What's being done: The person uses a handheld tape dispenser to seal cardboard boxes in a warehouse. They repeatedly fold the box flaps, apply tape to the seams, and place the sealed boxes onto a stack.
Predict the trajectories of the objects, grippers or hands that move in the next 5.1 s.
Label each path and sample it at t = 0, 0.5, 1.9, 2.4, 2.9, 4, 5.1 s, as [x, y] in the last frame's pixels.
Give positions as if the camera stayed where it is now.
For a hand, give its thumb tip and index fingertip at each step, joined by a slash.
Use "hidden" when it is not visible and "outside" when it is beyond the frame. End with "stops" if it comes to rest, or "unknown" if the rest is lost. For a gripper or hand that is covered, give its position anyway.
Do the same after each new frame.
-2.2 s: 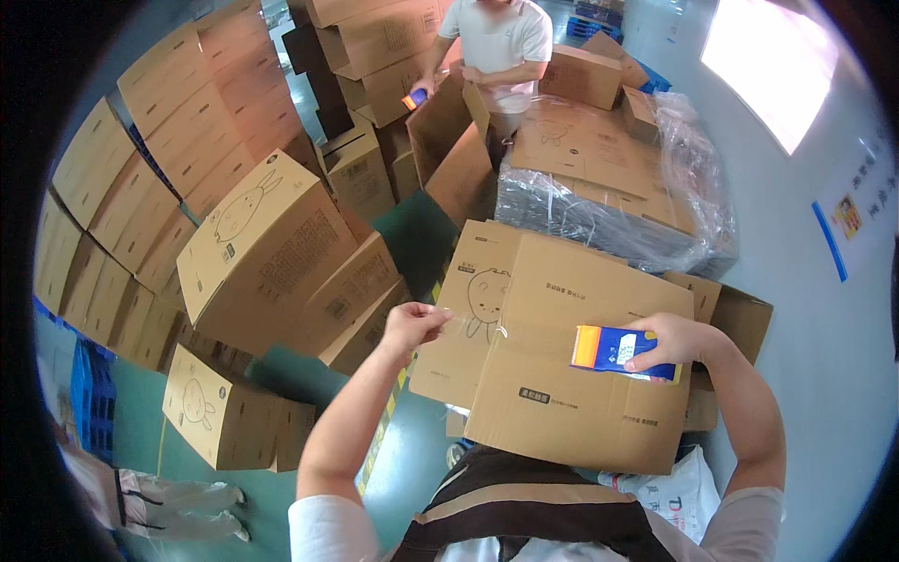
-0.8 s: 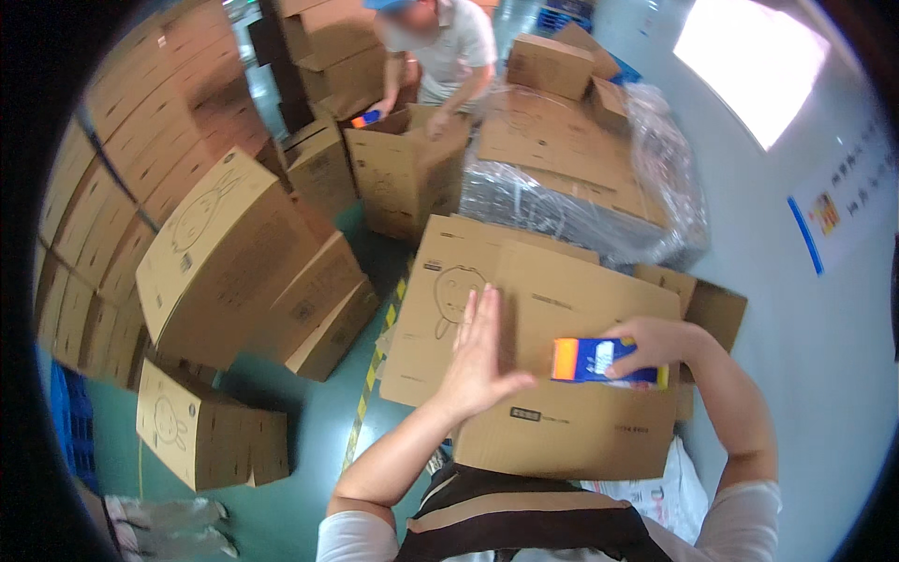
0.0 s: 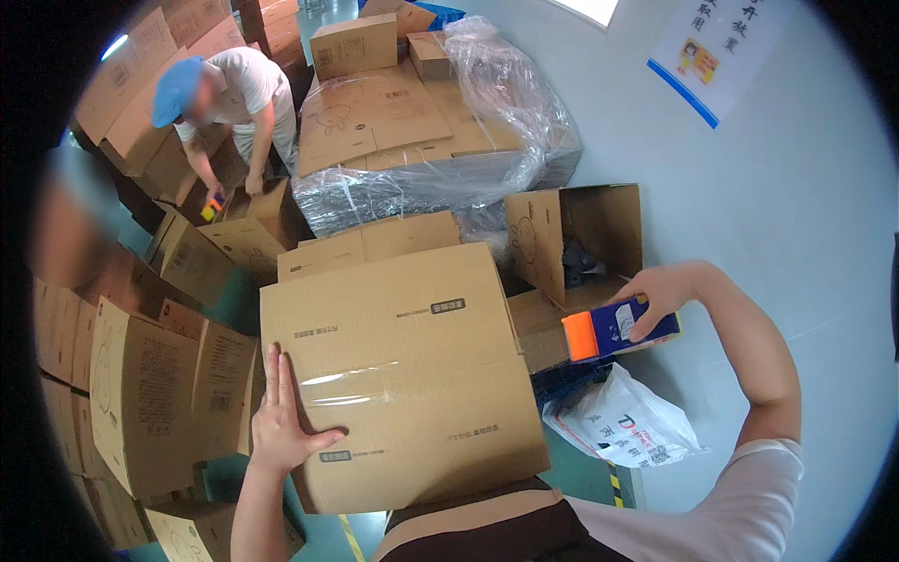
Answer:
blue and orange tape dispenser: [618, 327] [606, 337] [543, 323] [247, 467] [125, 503] [525, 405] [547, 362]
cardboard box with rabbit print: [400, 377] [441, 359] [393, 373] hidden hidden hidden hidden
cardboard box with rabbit print: [372, 246] [372, 246] [372, 246] [372, 246] [372, 246] [372, 246] [363, 346]
left hand: [346, 437]/[279, 355] [342, 437]/[274, 351] [338, 377]/[278, 366] unknown
right hand: [635, 343]/[608, 315] [627, 352]/[590, 320] [519, 351]/[504, 348] [227, 506]/[191, 435] [151, 533]/[138, 518] [504, 419]/[502, 411] [525, 381]/[539, 388]

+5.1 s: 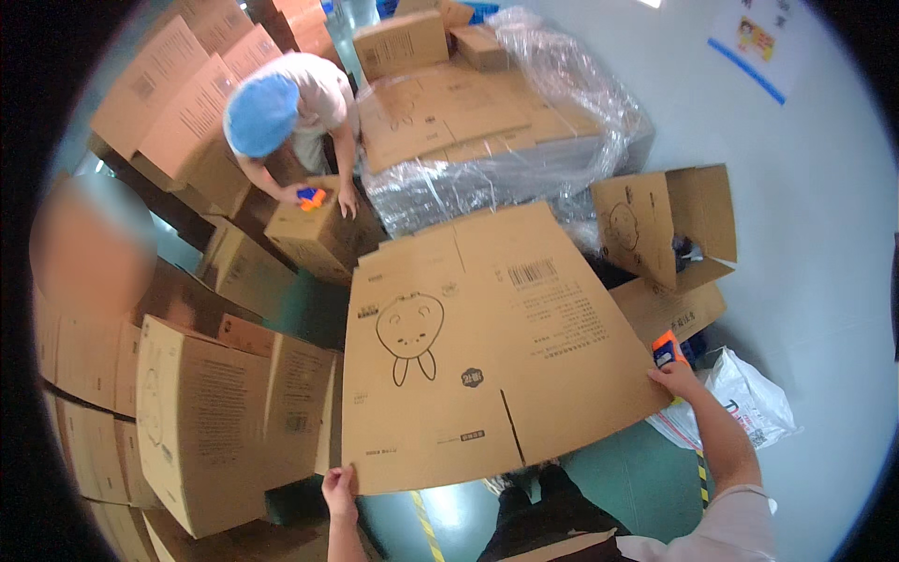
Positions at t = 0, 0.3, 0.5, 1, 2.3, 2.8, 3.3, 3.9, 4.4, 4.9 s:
blue and orange tape dispenser: [667, 351] [736, 333] [766, 291] [628, 287] [613, 129] [633, 414] [633, 231] [652, 260] [676, 268] [616, 316]
cardboard box with rabbit print: [485, 351] [461, 414] [448, 407] [445, 383] [515, 308] [488, 372] [524, 370] [520, 387] [532, 385] [535, 387]
left hand: [348, 468]/[344, 473] [197, 466]/[186, 436] [188, 394]/[186, 390] [209, 439]/[191, 422] [395, 247]/[289, 308] [461, 337]/[484, 298] [425, 330]/[318, 257] [445, 428]/[370, 397] [450, 417]/[373, 389] [454, 414]/[382, 387]
right hand: [648, 373]/[659, 380] [729, 377]/[740, 378] [735, 377]/[761, 354] [682, 363]/[637, 323] [602, 207]/[573, 153] [726, 462]/[644, 460] [609, 349]/[604, 290] [614, 304]/[605, 286] [640, 313]/[642, 277] [665, 344]/[608, 263]

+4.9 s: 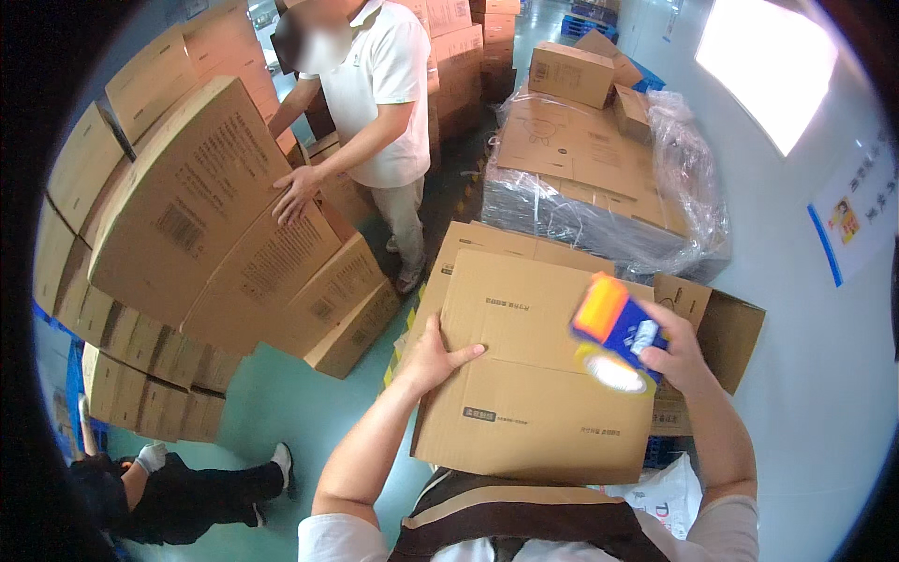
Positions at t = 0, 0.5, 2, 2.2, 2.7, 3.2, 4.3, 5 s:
blue and orange tape dispenser: [618, 330] [574, 356] [565, 360] [574, 360] [595, 367] [718, 396] [697, 410] [661, 381]
cardboard box with rabbit print: [541, 368] [541, 367] [559, 364] [557, 367] [559, 370] [537, 378] [513, 357] [516, 351]
left hand: [481, 351]/[439, 310] [514, 343]/[527, 352] [462, 345]/[451, 354] [456, 363]/[464, 350] [512, 402]/[483, 317] [489, 405]/[470, 312] [598, 439]/[617, 374] [599, 433]/[621, 369]
right hand: [638, 358]/[629, 302] [591, 366]/[564, 335] [570, 369]/[554, 347] [581, 366]/[566, 347] [597, 376]/[589, 360] [724, 410]/[710, 382] [702, 422]/[690, 394] [626, 395]/[626, 385]

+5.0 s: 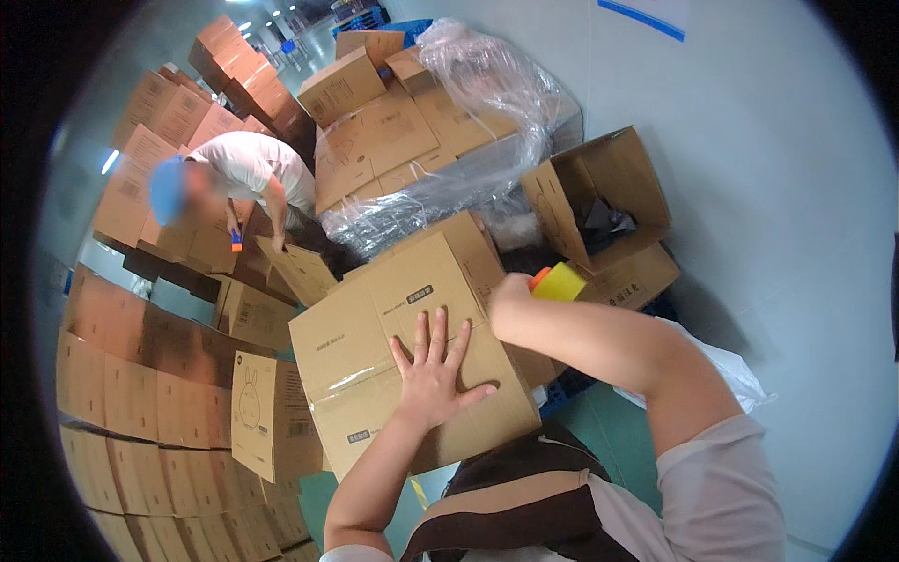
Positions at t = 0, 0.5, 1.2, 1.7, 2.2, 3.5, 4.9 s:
blue and orange tape dispenser: [553, 284] [491, 264] [442, 282] [226, 434] [347, 459] [597, 321] [440, 152]
cardboard box with rabbit print: [410, 362] [403, 361] [391, 354] [228, 492] [340, 531] stops
cardboard box with rabbit print: [475, 250] [475, 250] [475, 250] [475, 250] [475, 250] [381, 339] [322, 346]
left hand: [492, 393]/[463, 327] [490, 386]/[460, 321] [306, 428]/[307, 426] outside outside [343, 454]/[342, 461] [203, 396]/[196, 380]
right hand: [526, 324]/[523, 313] [487, 291]/[504, 249] [435, 327]/[433, 315] [274, 482]/[260, 466] [360, 476]/[353, 475] [575, 342]/[596, 347] [467, 194]/[462, 185]

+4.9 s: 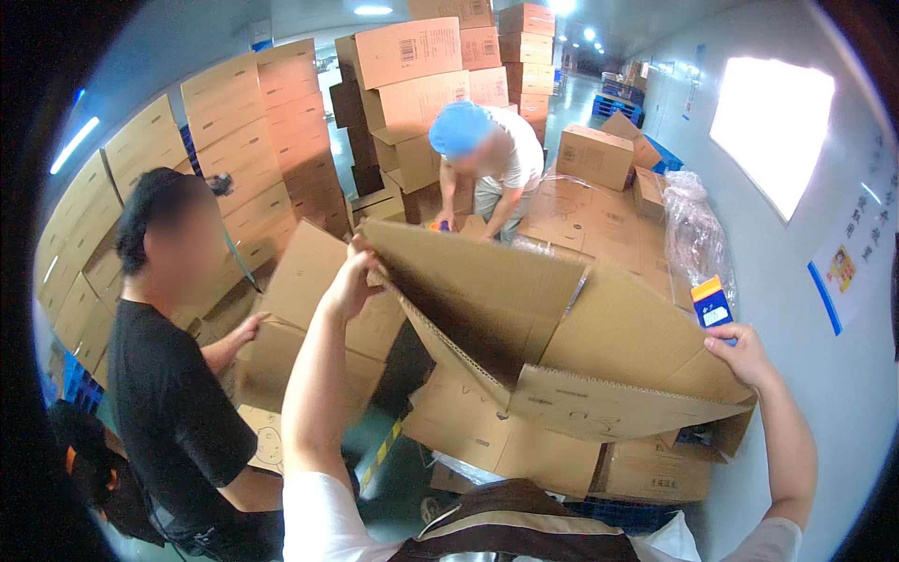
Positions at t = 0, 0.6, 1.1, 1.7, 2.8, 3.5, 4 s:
blue and orange tape dispenser: [714, 309] [647, 353] [615, 433] [663, 215] [684, 359] [589, 389] [606, 399]
cardboard box with rabbit print: [555, 344] [575, 372] [572, 387] [579, 384] [571, 399] stops
left hand: [371, 255]/[366, 236] [541, 359]/[536, 319] [534, 384]/[531, 352] [525, 379]/[487, 342] [519, 387]/[489, 357] [542, 376]/[551, 383] [446, 361]/[441, 368]
right hand: [707, 345]/[704, 337] [623, 408]/[623, 365] [648, 527]/[612, 482] [645, 275]/[652, 245] [682, 391]/[702, 347] [602, 399]/[581, 379] [612, 411]/[601, 392]

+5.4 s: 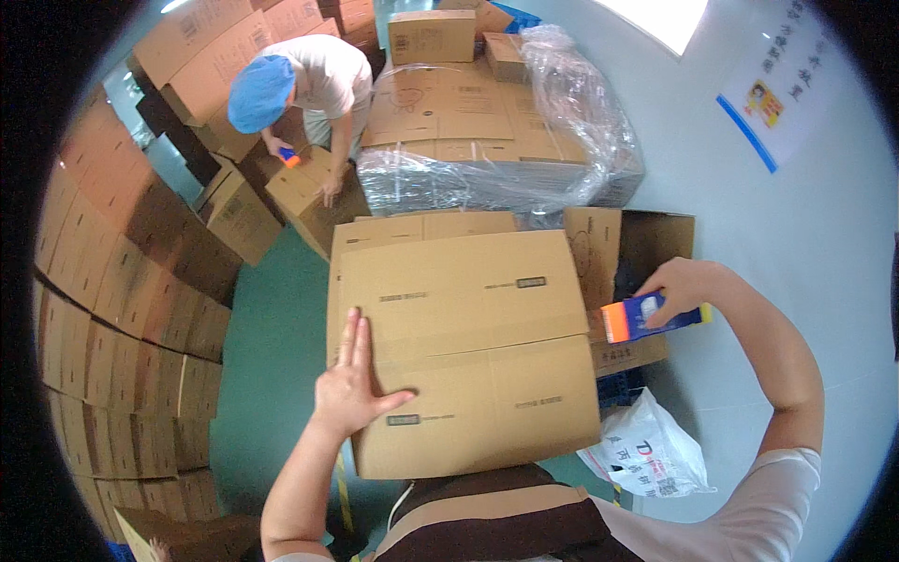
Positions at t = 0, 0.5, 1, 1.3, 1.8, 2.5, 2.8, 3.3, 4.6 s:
blue and orange tape dispenser: [652, 316] [617, 328] [573, 286] [603, 291] [489, 244] [105, 372] [70, 328] [111, 330] [173, 391]
cardboard box with rabbit print: [468, 354] [501, 344] [454, 352] [438, 365] [257, 435] hidden hidden hidden hidden
left hand: [410, 398]/[355, 319] [408, 401]/[356, 319] [400, 393]/[351, 320] [389, 348]/[335, 321] [246, 465]/[210, 426] unknown
right hand: [651, 327]/[640, 299] [593, 350]/[587, 344] [584, 275]/[583, 256] [561, 292]/[570, 273] [472, 311]/[487, 279] [140, 440]/[129, 412] [91, 383]/[80, 361] [120, 362]/[111, 343] [177, 416]/[172, 409]

